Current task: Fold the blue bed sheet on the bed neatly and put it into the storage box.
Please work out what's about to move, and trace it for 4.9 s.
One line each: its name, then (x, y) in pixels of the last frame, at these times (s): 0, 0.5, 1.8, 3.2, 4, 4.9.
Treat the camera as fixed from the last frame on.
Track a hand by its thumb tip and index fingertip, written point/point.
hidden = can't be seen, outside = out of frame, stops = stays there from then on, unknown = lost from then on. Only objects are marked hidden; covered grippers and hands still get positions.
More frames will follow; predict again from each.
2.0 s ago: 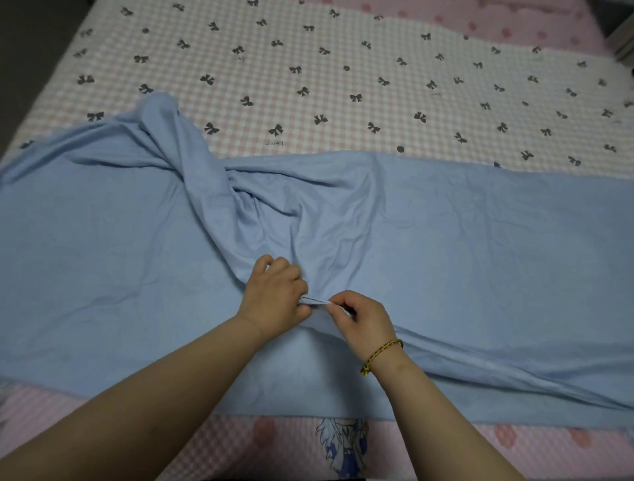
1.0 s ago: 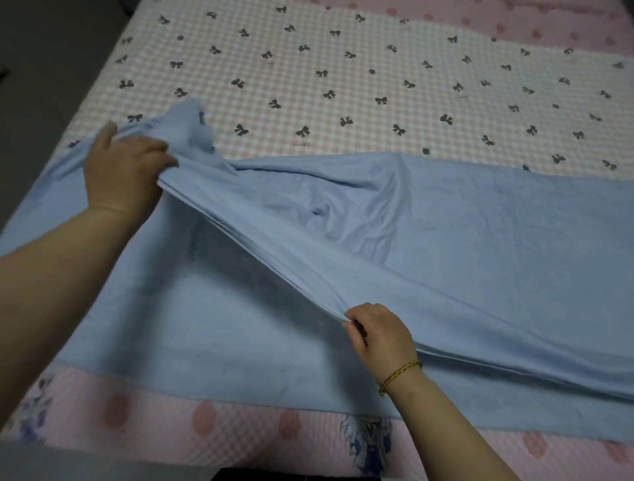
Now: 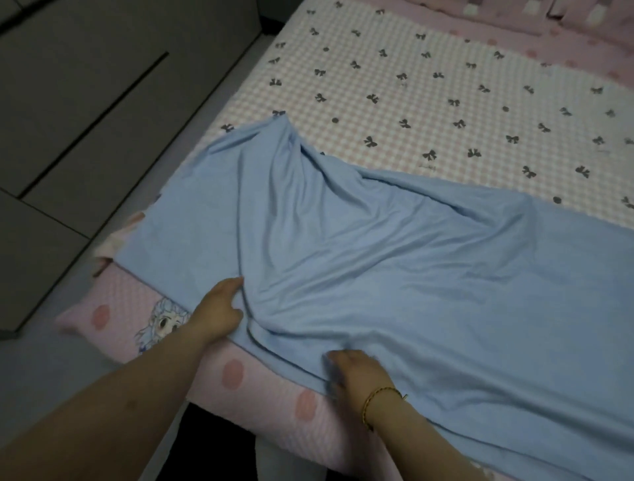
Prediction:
light blue bed sheet: (406, 288) (349, 260) (357, 221) (282, 234) (326, 224) (278, 166)
left hand: (235, 309)/(237, 272) (244, 274)/(256, 255) (189, 96)/(207, 95) (133, 184)/(150, 184) (202, 140)/(216, 143) (242, 64)/(249, 67)
right hand: (333, 370)/(325, 343) (266, 325)/(260, 335) (311, 231)/(309, 241) (177, 220)/(213, 204) (171, 228)/(195, 217) (138, 216)/(146, 214)

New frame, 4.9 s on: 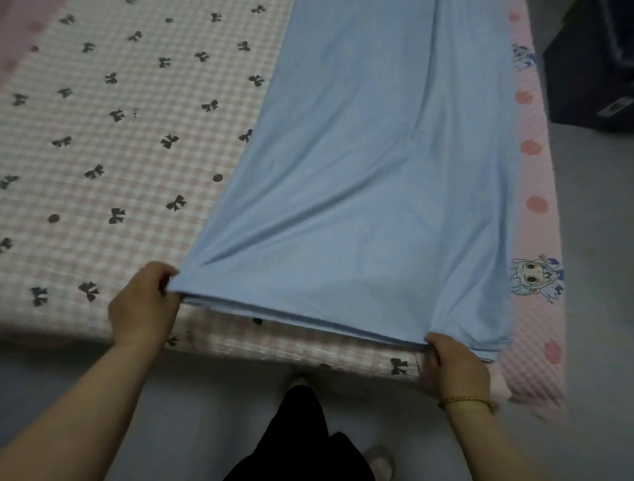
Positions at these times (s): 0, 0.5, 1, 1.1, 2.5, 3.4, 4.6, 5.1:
light blue bed sheet: (386, 159) (384, 175) (386, 175) (383, 172) (381, 180) (385, 183) (378, 171) (383, 180)
left hand: (170, 282)/(172, 272) (255, 326)/(251, 300) (370, 321)/(366, 295) (385, 315)/(384, 287) (375, 350)/(359, 330) (300, 342)/(304, 314) (229, 285)/(218, 293) (233, 290)/(244, 292)
right hand: (434, 365)/(427, 356) (472, 362)/(478, 354) (474, 339)/(468, 327) (438, 333)/(430, 313) (416, 317)/(442, 289) (446, 340)/(439, 350) (444, 318)/(436, 327) (490, 326)/(489, 325)

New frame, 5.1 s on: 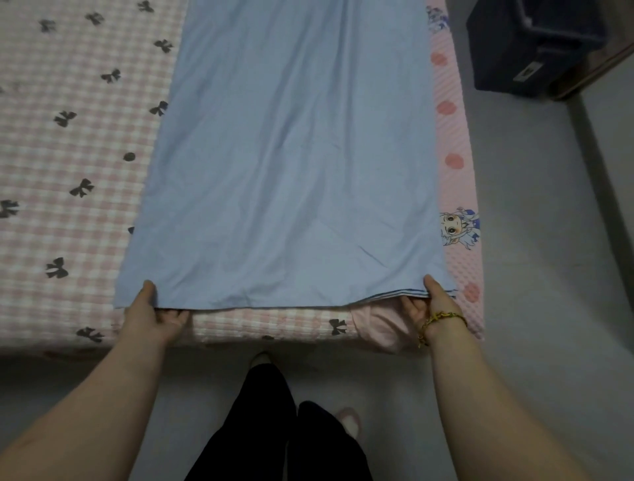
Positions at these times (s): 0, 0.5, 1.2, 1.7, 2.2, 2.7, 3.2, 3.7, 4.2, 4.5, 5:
light blue bed sheet: (302, 144) outside outside (399, 76) outside (308, 7) (321, 20) (367, 27) (337, 50) (333, 48) outside
left hand: (157, 274)/(169, 274) outside outside outside/(11, 275) (123, 66)/(131, 86) (230, 145)/(217, 137) (241, 191)/(216, 179) (342, 214)/(313, 219) (303, 195)/(282, 202) (284, 181)/(263, 194) (263, 58)/(237, 71)
right hand: (416, 276)/(416, 276) outside outside (607, 316)/(611, 307) (507, 112)/(507, 109) (394, 180)/(399, 172) (402, 190)/(402, 171) (434, 214)/(410, 189) (439, 243)/(380, 195) (416, 179)/(380, 184) (426, 89)/(387, 82)

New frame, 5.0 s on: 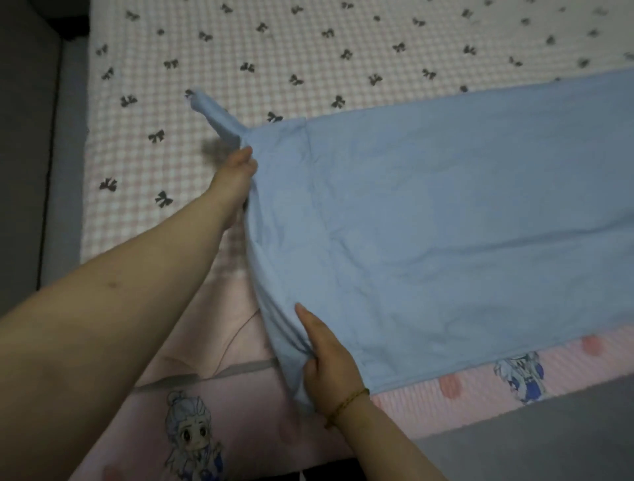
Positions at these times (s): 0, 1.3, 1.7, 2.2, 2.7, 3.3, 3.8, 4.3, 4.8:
light blue bed sheet: (436, 228) (506, 211) (480, 217) (433, 199) (442, 212) (493, 215) outside outside outside
left hand: (254, 159)/(249, 147) (402, 239)/(384, 212) (377, 244)/(345, 221) (346, 196)/(321, 189) (351, 198)/(323, 180) (346, 233)/(328, 207) (478, 166)/(468, 133) (597, 186)/(571, 159) (529, 225)/(504, 198)
right hand: (311, 351)/(307, 298) (495, 314)/(483, 293) (458, 297)/(466, 290) (385, 180)/(396, 157) (395, 209)/(409, 192) (380, 334)/(376, 305) (527, 304)/(543, 257) outside outside/(615, 260)

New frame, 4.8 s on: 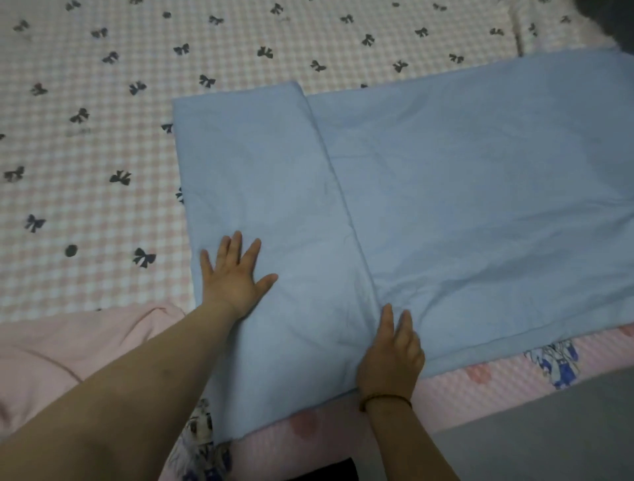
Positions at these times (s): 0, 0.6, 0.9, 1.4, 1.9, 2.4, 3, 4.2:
light blue bed sheet: (401, 223) (376, 226) (380, 223) (395, 230) (407, 226) (449, 226) (505, 209) (630, 174)
left hand: (272, 268)/(253, 232) (219, 254)/(199, 226) (215, 246)/(202, 215) (279, 275)/(266, 239) (412, 380)/(401, 327) (466, 344)/(440, 314) (519, 315)/(493, 286) outside
right hand: (376, 352)/(374, 311) (218, 395)/(253, 331) (219, 386)/(225, 347) (372, 333)/(380, 325) (470, 338)/(477, 349) (563, 306)/(559, 302) (601, 305)/(593, 299) outside

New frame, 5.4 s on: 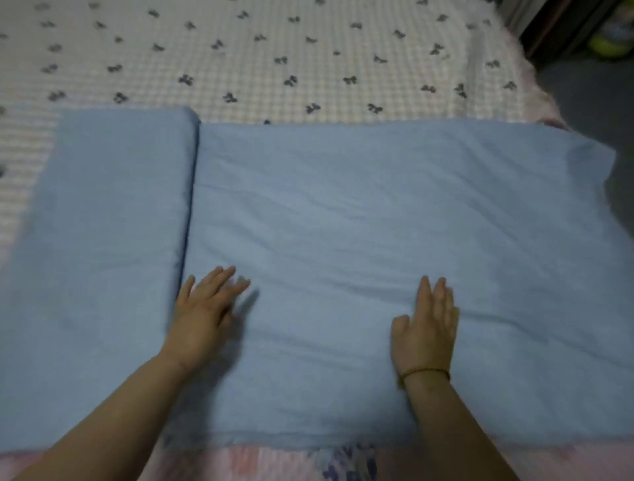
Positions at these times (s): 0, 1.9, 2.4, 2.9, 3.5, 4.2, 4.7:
light blue bed sheet: (317, 278) (274, 259) (403, 268) (417, 275) (389, 271) (352, 264) (396, 265)
left hand: (230, 307)/(241, 284) (64, 188)/(70, 170) (307, 170)/(313, 137) (353, 286)/(342, 243) (255, 302)/(234, 262) (222, 234)/(218, 205) (232, 223)/(233, 186)

